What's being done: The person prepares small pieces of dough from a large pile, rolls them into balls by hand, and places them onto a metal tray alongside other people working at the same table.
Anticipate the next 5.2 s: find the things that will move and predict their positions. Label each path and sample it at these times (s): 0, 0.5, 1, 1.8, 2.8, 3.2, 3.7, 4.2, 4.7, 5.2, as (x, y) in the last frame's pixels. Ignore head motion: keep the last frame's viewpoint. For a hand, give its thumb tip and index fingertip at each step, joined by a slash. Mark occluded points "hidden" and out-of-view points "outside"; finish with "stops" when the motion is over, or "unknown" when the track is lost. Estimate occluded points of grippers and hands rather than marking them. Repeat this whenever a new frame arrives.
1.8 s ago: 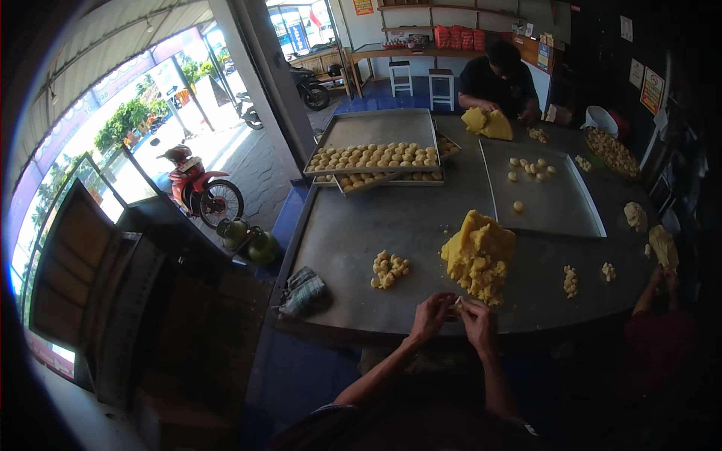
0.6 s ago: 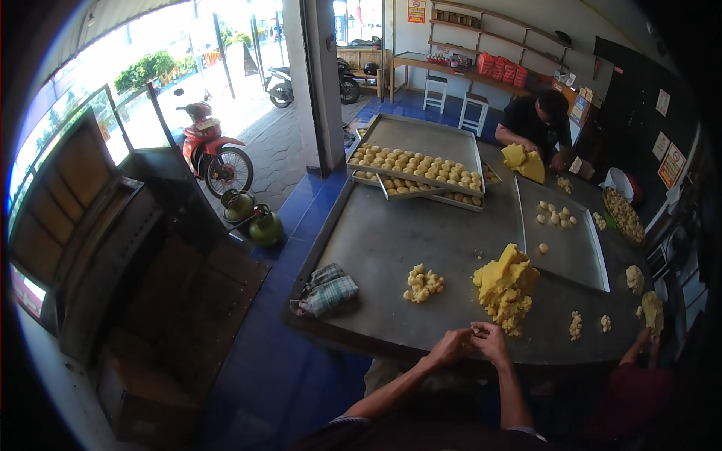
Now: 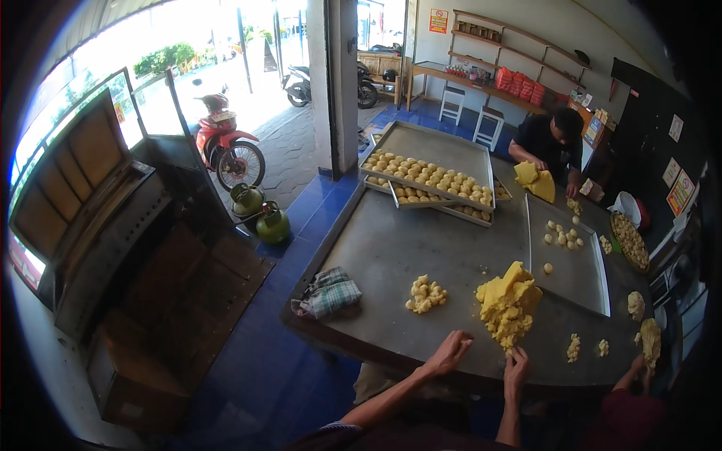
small pale dough ball: (464, 343) (456, 344) (441, 344) (553, 260) hidden hidden hidden hidden hidden hidden
small pale dough piece: hidden hidden hidden hidden hidden (445, 328) (433, 333) (444, 339) (478, 346) (461, 345)
small yellow dough lump: hidden hidden hidden hidden hidden hidden hidden (516, 353) (494, 349) (463, 345)
left hand: (472, 340)/(470, 337) (464, 348)/(464, 341) (451, 321)/(445, 323) (473, 297)/(481, 279) (456, 323)/(454, 309) (460, 321)/(460, 307) (444, 333)/(445, 322) (442, 334)/(438, 328) (484, 341)/(481, 338) (458, 348)/(457, 340)
right hand: (509, 357)/(515, 347) (500, 343)/(514, 334) (504, 357)/(511, 343) (502, 352)/(509, 337) (506, 355)/(514, 340) (511, 353)/(513, 345) (512, 361)/(515, 348) (519, 357)/(520, 346) (499, 360)/(501, 344) (468, 351)/(467, 341)

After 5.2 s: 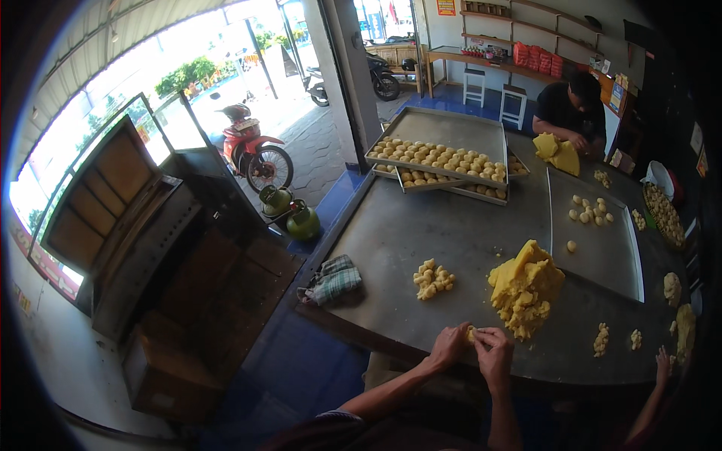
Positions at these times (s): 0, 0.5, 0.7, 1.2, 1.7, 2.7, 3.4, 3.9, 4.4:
small pale dough piece: (470, 335) (473, 337) (479, 337) (467, 334) (467, 323) (455, 310) hidden hidden hidden
left hand: (469, 338)/(469, 329) (476, 343)/(474, 332) (482, 346)/(479, 337) (481, 335)/(476, 331) (470, 322)/(473, 322) (464, 313)/(464, 304) (449, 283)/(452, 275) (425, 272)/(425, 263) (426, 280)/(418, 275)
right hand: (476, 341)/(475, 330) (479, 339)/(479, 328) (477, 339)/(484, 324) (527, 321)/(543, 305) (523, 351)/(529, 338) (521, 346)/(532, 324) (513, 351)/(521, 332) (527, 344)/(536, 327) (524, 347)/(528, 332)

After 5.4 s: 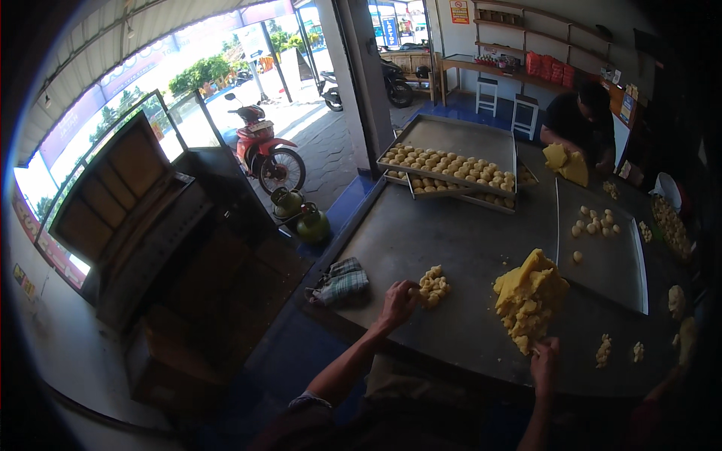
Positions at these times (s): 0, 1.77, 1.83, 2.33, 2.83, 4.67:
small pale dough piece: (413, 292) (443, 343) (443, 343) (449, 337) (480, 338) (469, 329)
small yellow dough lump: hidden (533, 359) (535, 360) (482, 341) (488, 343) hidden
left hand: (416, 292)/(416, 285) (468, 322)/(469, 309) (469, 317)/(469, 307) (447, 337)/(446, 329) (473, 332)/(473, 328) (476, 327)/(476, 326)
right hand: (537, 357)/(538, 341) (530, 379)/(535, 361) (532, 376)/(533, 360) (482, 361)/(477, 346) (490, 349)/(495, 333) (522, 348)/(528, 337)

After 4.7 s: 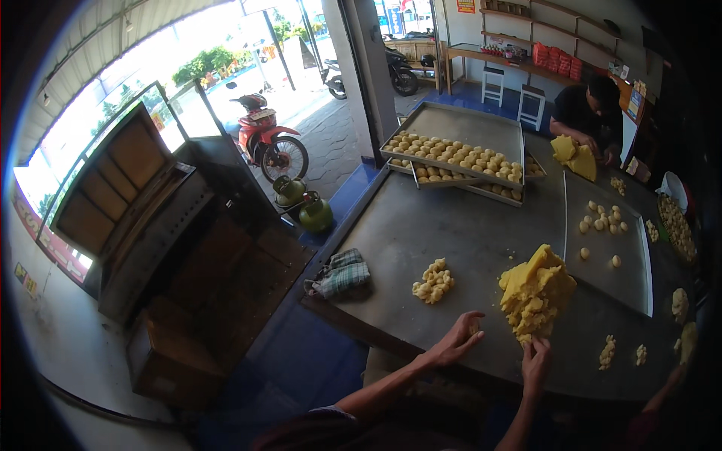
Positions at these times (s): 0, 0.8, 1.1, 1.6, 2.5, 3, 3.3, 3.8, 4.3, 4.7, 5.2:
small pale dough piece: (474, 327) (458, 328) (460, 310) (446, 339) hidden hidden hidden hidden hidden hidden hidden
small pale dough piece: hidden hidden hidden hidden hidden hidden hidden (446, 332) (462, 320) (460, 316) (458, 322)
left hand: (480, 325)/(481, 324) (465, 332)/(463, 327) (470, 308)/(463, 307) (448, 348)/(451, 336) (419, 294)/(413, 285) (431, 268)/(431, 267) (424, 290)/(430, 284) (455, 334)/(457, 320) (479, 320)/(480, 299) (471, 313)/(472, 299) (461, 325)/(459, 316)
right hand: (526, 347)/(532, 336) (533, 352)/(539, 341) (532, 351)/(536, 344) (531, 354)/(542, 337) (533, 353)/(537, 338) (534, 356)/(540, 339) (534, 351)/(535, 341) (537, 355)/(539, 343) (545, 362)/(554, 341) (543, 363)/(544, 348) (543, 360)/(545, 348)

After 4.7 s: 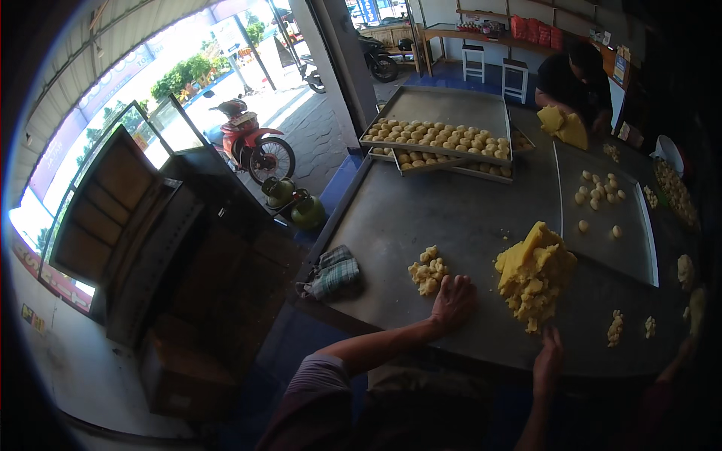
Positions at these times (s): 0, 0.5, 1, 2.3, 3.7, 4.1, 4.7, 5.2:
small pale dough piece: (458, 302) (455, 310) (487, 320) (481, 328) (465, 312) (464, 299) (470, 261) hidden
left hand: (469, 298)/(468, 283) (459, 312)/(456, 303) (486, 321)/(488, 316) (494, 323)/(489, 324) (470, 305)/(465, 301) (473, 295)/(472, 288) (476, 270)/(482, 250) (404, 294)/(402, 281)
right hand: (548, 343)/(549, 327) (548, 341)/(549, 327) (489, 332)/(490, 316) (514, 318)/(532, 295) (535, 332)/(544, 314) (532, 333)/(545, 315) (531, 332)/(543, 314) (540, 312)/(550, 306)

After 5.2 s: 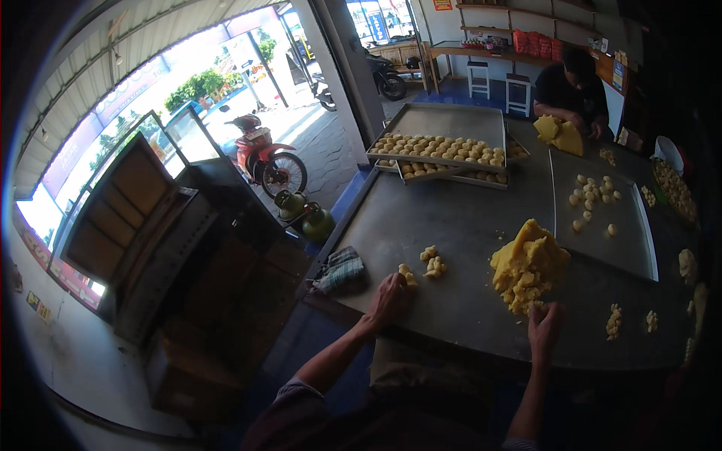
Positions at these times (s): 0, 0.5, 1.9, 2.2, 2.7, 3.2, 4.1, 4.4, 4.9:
small pale dough piece: hidden hidden (402, 270) (424, 291) (451, 297) (451, 293) (491, 309) (481, 311) (476, 315)
small yellow dough lump: hidden hidden hidden hidden hidden hidden (517, 318) (484, 311) (477, 315)
left hand: (407, 292)/(404, 280) (419, 259)/(420, 257) (402, 281)/(404, 272) (427, 307)/(434, 289) (467, 288)/(463, 272) (466, 293)/(466, 282) (491, 304)/(490, 305) (481, 314)/(480, 309) (480, 321)/(481, 313)
right hand: (536, 308)/(546, 303) (536, 315)/(549, 296) (538, 328)/(539, 318) (548, 328)/(554, 310) (544, 334)/(544, 324) (546, 348)/(551, 327) (512, 329)/(522, 309) (486, 320)/(484, 304) (479, 321)/(479, 306)

